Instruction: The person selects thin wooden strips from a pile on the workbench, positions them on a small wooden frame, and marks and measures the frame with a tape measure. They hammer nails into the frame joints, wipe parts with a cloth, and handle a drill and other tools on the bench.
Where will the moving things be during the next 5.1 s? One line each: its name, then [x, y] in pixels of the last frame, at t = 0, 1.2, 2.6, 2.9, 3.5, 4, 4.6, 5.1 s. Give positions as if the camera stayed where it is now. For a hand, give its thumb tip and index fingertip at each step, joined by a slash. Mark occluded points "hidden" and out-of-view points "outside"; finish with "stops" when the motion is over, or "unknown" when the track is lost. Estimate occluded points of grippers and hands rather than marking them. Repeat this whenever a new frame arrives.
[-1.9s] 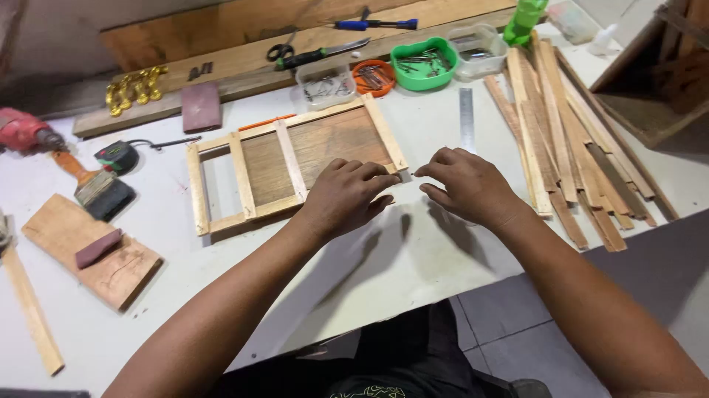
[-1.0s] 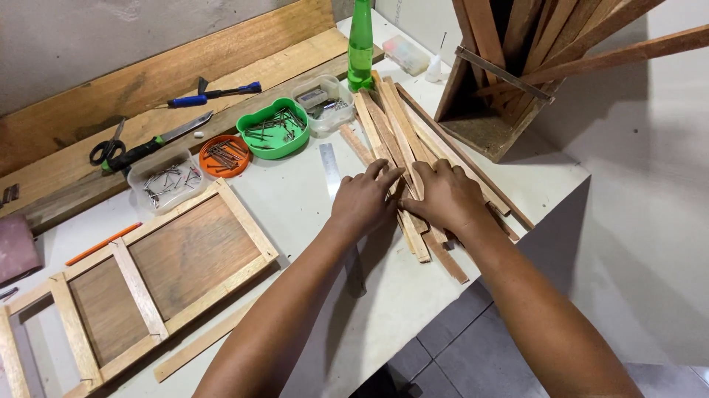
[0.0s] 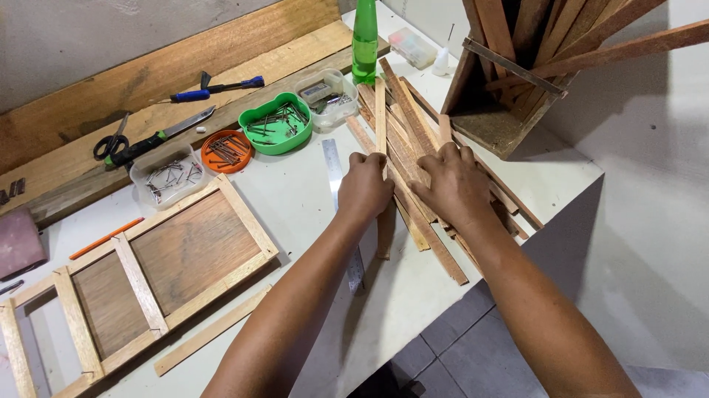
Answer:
short thin wooden strip: hidden [416, 145] [394, 158] [397, 147] [380, 157] [302, 178] [136, 260] outside
short brown wooden strip: [445, 133] hidden [463, 157] [463, 157] [463, 157] [463, 157] [463, 157] hidden
bunch of wooden strips: [432, 168] [447, 187] [447, 187] [447, 187] [447, 187] [447, 187] [447, 187] hidden
left hand: [387, 182]/[381, 157] [410, 152]/[409, 148] [403, 164]/[392, 157] [396, 161]/[393, 148] [378, 165]/[384, 157] [296, 184]/[306, 178] [130, 267]/[147, 254] outside
right hand: [413, 189]/[423, 164] [422, 150]/[415, 144] [409, 173]/[409, 140] [415, 163]/[417, 140] [381, 170]/[380, 148] [308, 196]/[302, 176] [144, 272]/[134, 252] outside

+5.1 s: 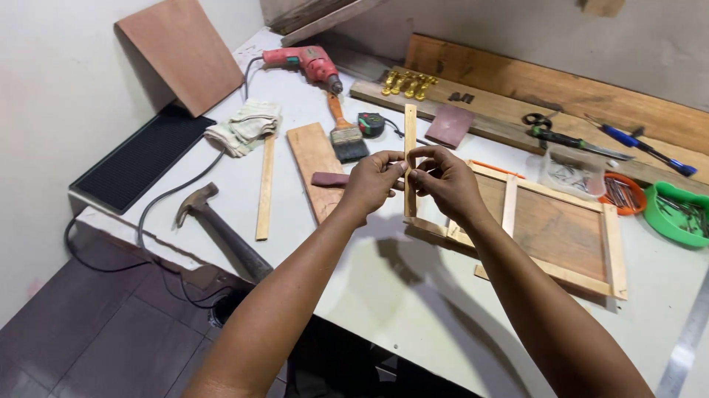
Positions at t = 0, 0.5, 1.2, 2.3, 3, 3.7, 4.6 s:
short thin wooden strip: [410, 164] [317, 163] [300, 158] [306, 183] stops
folded purple sandpaper: [330, 180] [330, 180] [330, 180] [321, 190] [318, 189] [312, 184] [303, 182]
left hand: [405, 164]/[408, 161] [315, 165]/[317, 162] [300, 159]/[292, 155] [305, 182]/[296, 173] [318, 186]/[304, 169] [318, 191]/[302, 171] [312, 202]/[301, 170]
right hand: [412, 171]/[411, 157] [319, 175]/[317, 159] [309, 171]/[304, 156] [317, 190]/[322, 183] [324, 186]/[321, 181] [327, 190]/[315, 180] [315, 194]/[307, 176]

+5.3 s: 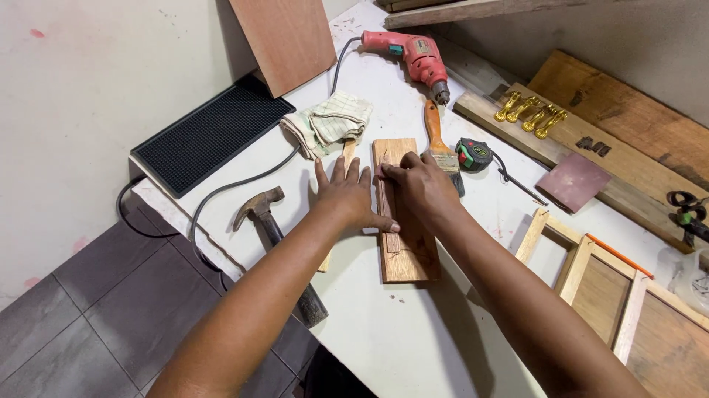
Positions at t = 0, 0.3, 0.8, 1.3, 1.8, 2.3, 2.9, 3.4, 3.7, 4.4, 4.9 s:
folded purple sandpaper: [382, 172] [386, 187] [385, 182] [385, 187] [386, 172] [388, 206] [387, 169] [391, 210] [386, 170] [387, 193] [389, 184]
right hand: [404, 183]/[384, 168] [406, 201]/[385, 186] [405, 203]/[390, 178] [403, 203]/[384, 185] [408, 185]/[387, 168] [399, 220]/[387, 205] [406, 183]/[388, 166] [409, 231]/[395, 207] [392, 188]/[387, 166] [404, 213]/[392, 192] [404, 208]/[390, 182]

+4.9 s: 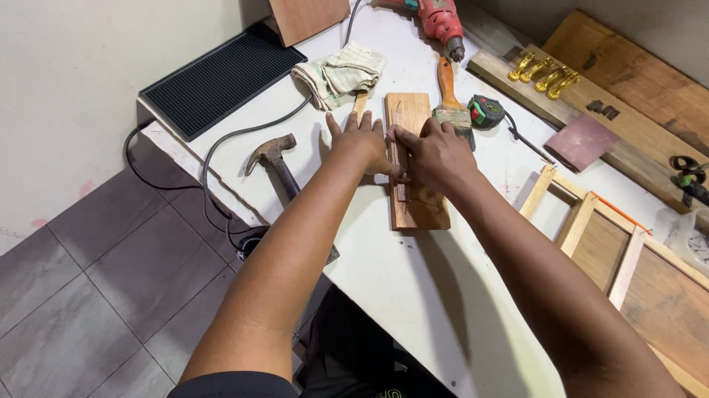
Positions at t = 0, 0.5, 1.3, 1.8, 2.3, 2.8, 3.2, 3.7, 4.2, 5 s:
folded purple sandpaper: [392, 134] [392, 117] [391, 138] [394, 146] [390, 114] [398, 158] [390, 113] [397, 159] [392, 116] [385, 114]
right hand: [405, 158]/[392, 132] [407, 156]/[393, 113] [410, 165]/[393, 138] [407, 168]/[398, 145] [412, 130]/[390, 111] [422, 180]/[399, 156] [410, 130]/[389, 112] [414, 181]/[397, 158] [414, 136]/[391, 116] [401, 135]/[387, 111]

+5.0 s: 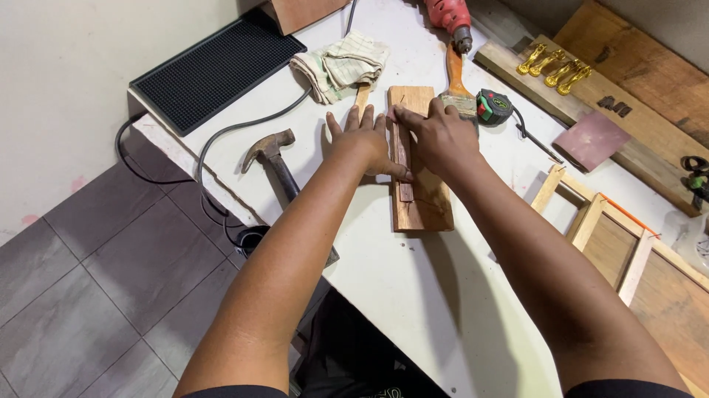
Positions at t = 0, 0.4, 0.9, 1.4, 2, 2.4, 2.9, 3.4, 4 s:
folded purple sandpaper: [393, 113] [401, 157] [397, 108] [402, 155] [403, 177] [406, 151] [401, 173] [403, 179] [401, 152]
left hand: [407, 183]/[382, 115] [410, 179]/[381, 115] [405, 178]/[380, 113] [407, 174]/[407, 113] [398, 154]/[412, 132] [397, 148]/[412, 132] [374, 152]/[408, 132] [370, 147]/[412, 131] [370, 145]/[411, 132]
right hand: [409, 135]/[395, 109] [422, 180]/[406, 154] [419, 124]/[397, 105] [415, 180]/[404, 155] [425, 205]/[406, 177] [425, 168]/[405, 149] [433, 193]/[402, 170] [430, 205]/[404, 178] [416, 172]/[403, 154]

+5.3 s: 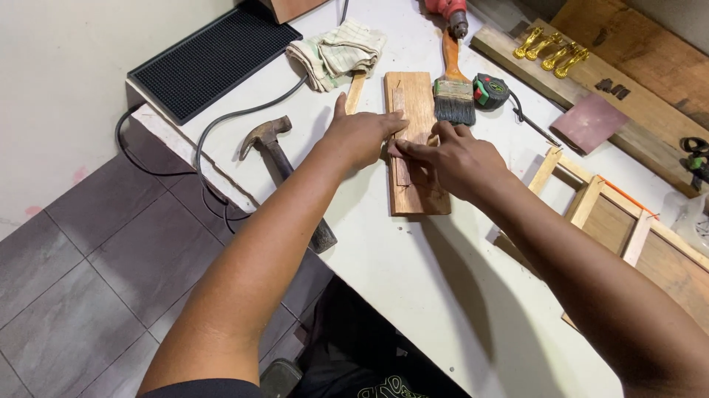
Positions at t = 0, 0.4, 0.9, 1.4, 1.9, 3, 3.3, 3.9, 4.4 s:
folded purple sandpaper: [394, 149] [388, 166] [425, 156] [409, 156] [405, 158] [416, 156] [434, 151] [406, 155] [400, 155]
left hand: [368, 141]/[406, 123] [367, 142]/[406, 123] [409, 146]/[388, 118] [397, 145]/[382, 135] [390, 148]/[383, 123] [401, 143]/[386, 118] [406, 150]/[398, 129] [402, 121]/[395, 113] [383, 137]/[399, 125]
right hand: [428, 162]/[397, 146] [430, 182]/[393, 166] [427, 165]/[432, 138] [403, 162]/[405, 135] [400, 165]/[400, 144] [413, 165]/[417, 134] [425, 161]/[432, 140] [395, 163]/[404, 141] [394, 165]/[399, 146]

